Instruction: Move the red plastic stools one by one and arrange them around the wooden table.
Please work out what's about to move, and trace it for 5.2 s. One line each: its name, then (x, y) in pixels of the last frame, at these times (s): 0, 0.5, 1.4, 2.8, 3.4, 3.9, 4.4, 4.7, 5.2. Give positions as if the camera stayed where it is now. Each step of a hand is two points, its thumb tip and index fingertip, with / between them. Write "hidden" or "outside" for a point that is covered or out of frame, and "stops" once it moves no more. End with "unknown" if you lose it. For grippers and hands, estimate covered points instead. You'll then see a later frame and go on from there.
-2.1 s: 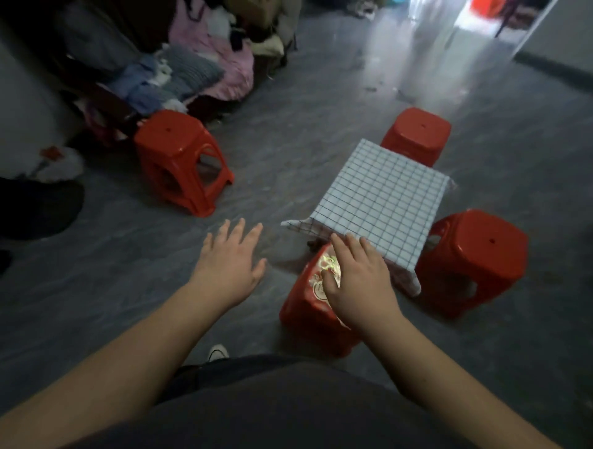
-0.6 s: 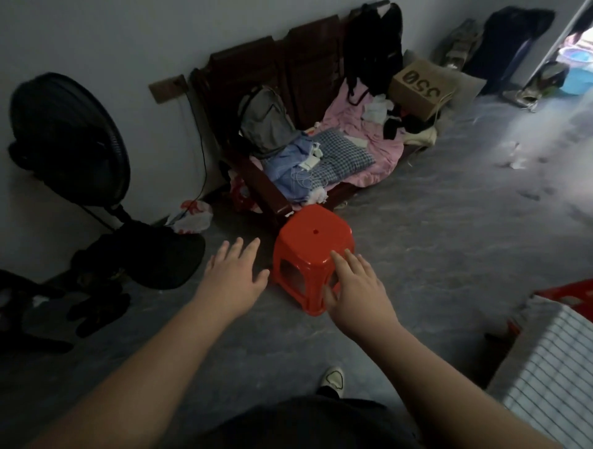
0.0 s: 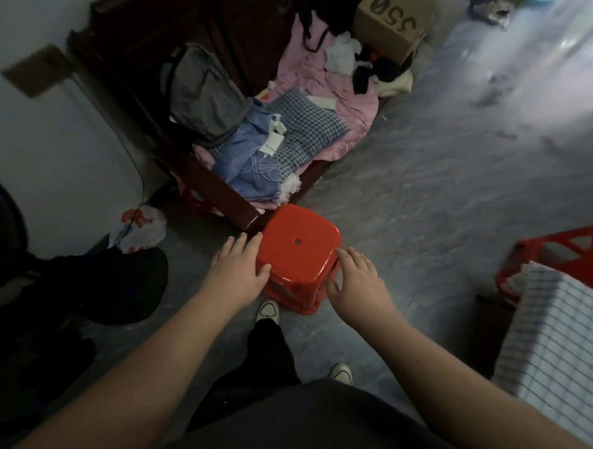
red plastic stool: (297, 252) (297, 252) (300, 255) (423, 285) (444, 296) (439, 299) (439, 298) (444, 300) (441, 303)
left hand: (268, 262)/(256, 229) (273, 227)/(274, 205) (285, 250)/(288, 219) (428, 286)/(436, 252) (452, 294)/(457, 265) (453, 298)/(457, 271) (453, 295)/(455, 271) (466, 278)/(485, 268) (450, 264)/(484, 273)
right hand: (328, 277)/(340, 245) (308, 249)/(323, 236) (304, 258)/(329, 241) (454, 301)/(485, 287) (476, 308)/(501, 295) (471, 311)/(500, 299) (474, 313)/(493, 307) (463, 303)/(483, 307) (437, 289)/(457, 313)

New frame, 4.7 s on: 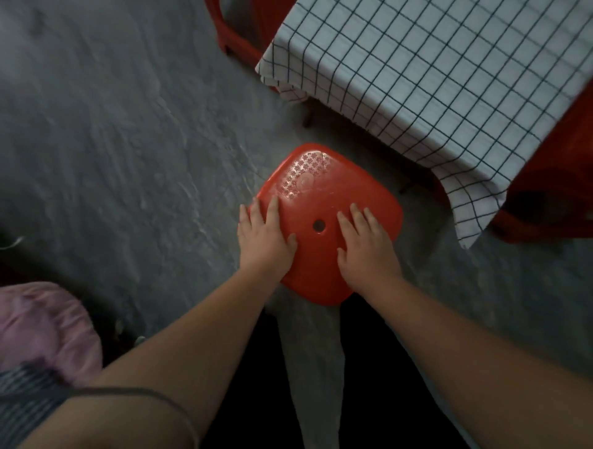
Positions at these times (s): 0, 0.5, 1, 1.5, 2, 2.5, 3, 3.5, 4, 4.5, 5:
red plastic stool: (322, 223) (331, 225) (332, 217) (316, 228) (295, 250) (281, 271) (280, 273) (274, 266) stops
left hand: (294, 231)/(272, 193) (270, 246)/(282, 192) (266, 246)/(279, 195) (243, 270)/(256, 219) (217, 297)/(230, 247) (199, 319)/(212, 272) (198, 320)/(212, 273) (193, 317)/(208, 279) outside unknown
right hand: (339, 245)/(343, 209) (315, 275)/(355, 251) (310, 273)/(359, 253) (288, 297)/(335, 278) (261, 325)/(307, 307) (244, 347)/(290, 331) (244, 350)/(288, 332) (256, 362)/(284, 333) outside unknown

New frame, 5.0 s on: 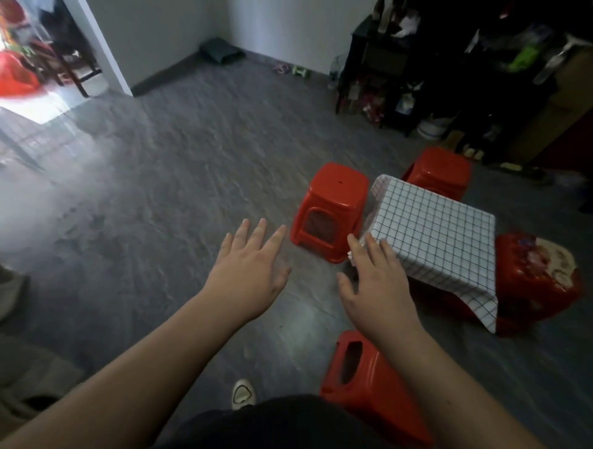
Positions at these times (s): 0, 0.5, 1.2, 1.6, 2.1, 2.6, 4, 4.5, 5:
red plastic stool: (332, 208) (332, 208) (332, 208) (332, 208) (332, 208) (332, 208) (332, 209) (333, 209) (319, 206)
left hand: (289, 261)/(281, 218) (242, 181)/(236, 150) (253, 88)/(248, 70) (254, 52)/(257, 38) (309, 48)/(319, 36) (351, 65)/(368, 62) (333, 175)/(351, 177) (329, 174)/(349, 175) (314, 169)/(333, 171)
right hand: (340, 270)/(354, 232) (288, 191)/(303, 164) (285, 88)/(294, 73) (277, 62)/(291, 52) (319, 61)/(336, 56) (350, 74)/(371, 75) (328, 182)/(339, 193) (324, 182)/(338, 192) (308, 177)/(320, 188)

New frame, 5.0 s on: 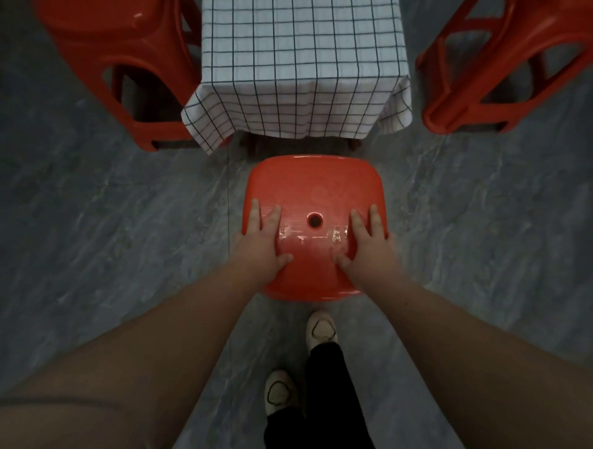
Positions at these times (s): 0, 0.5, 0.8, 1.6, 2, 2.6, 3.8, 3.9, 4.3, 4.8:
red plastic stool: (315, 224) (316, 262) (317, 278) (315, 285) (296, 271) stops
left hand: (290, 257)/(276, 204) (293, 314)/(279, 260) (295, 339)/(280, 283) (288, 332)/(278, 290) outside/(226, 386) unknown
right hand: (333, 254)/(356, 209) (339, 312)/(361, 262) (343, 336)/(363, 285) (348, 334)/(362, 291) outside/(400, 371) unknown

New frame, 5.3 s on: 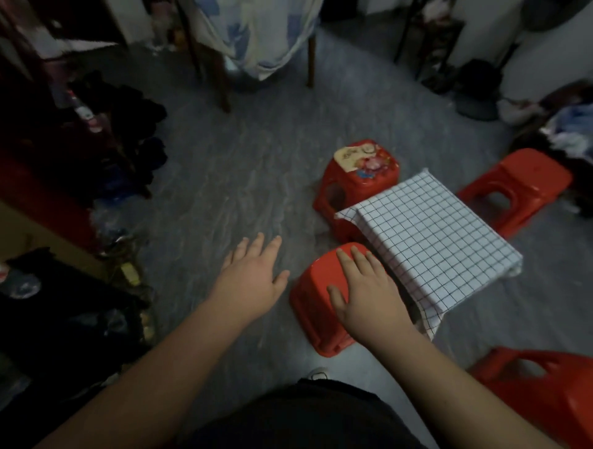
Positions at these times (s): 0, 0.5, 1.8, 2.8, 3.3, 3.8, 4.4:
red plastic stool: (332, 298) (332, 298) (348, 293) (326, 305) (302, 320) (291, 329) (290, 326)
left hand: (287, 268)/(276, 231) (351, 231)/(355, 201) (328, 282)/(341, 263) (301, 293)/(317, 274) (274, 307)/(292, 289) (263, 317)/(281, 297) (272, 304)/(285, 291)
right hand: (330, 284)/(342, 246) (388, 247)/(413, 226) (339, 294)/(361, 292) (312, 309)/(336, 307) (287, 329)/(310, 324) (276, 340)/(299, 334) (283, 333)/(300, 329)

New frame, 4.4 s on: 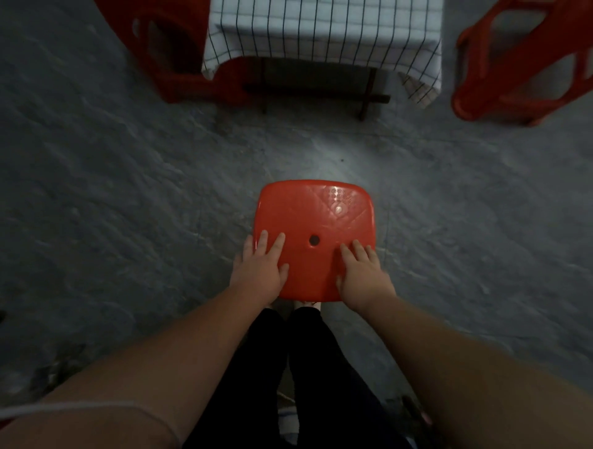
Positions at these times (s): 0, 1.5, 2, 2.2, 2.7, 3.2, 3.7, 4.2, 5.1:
red plastic stool: (314, 241) (266, 188) stops

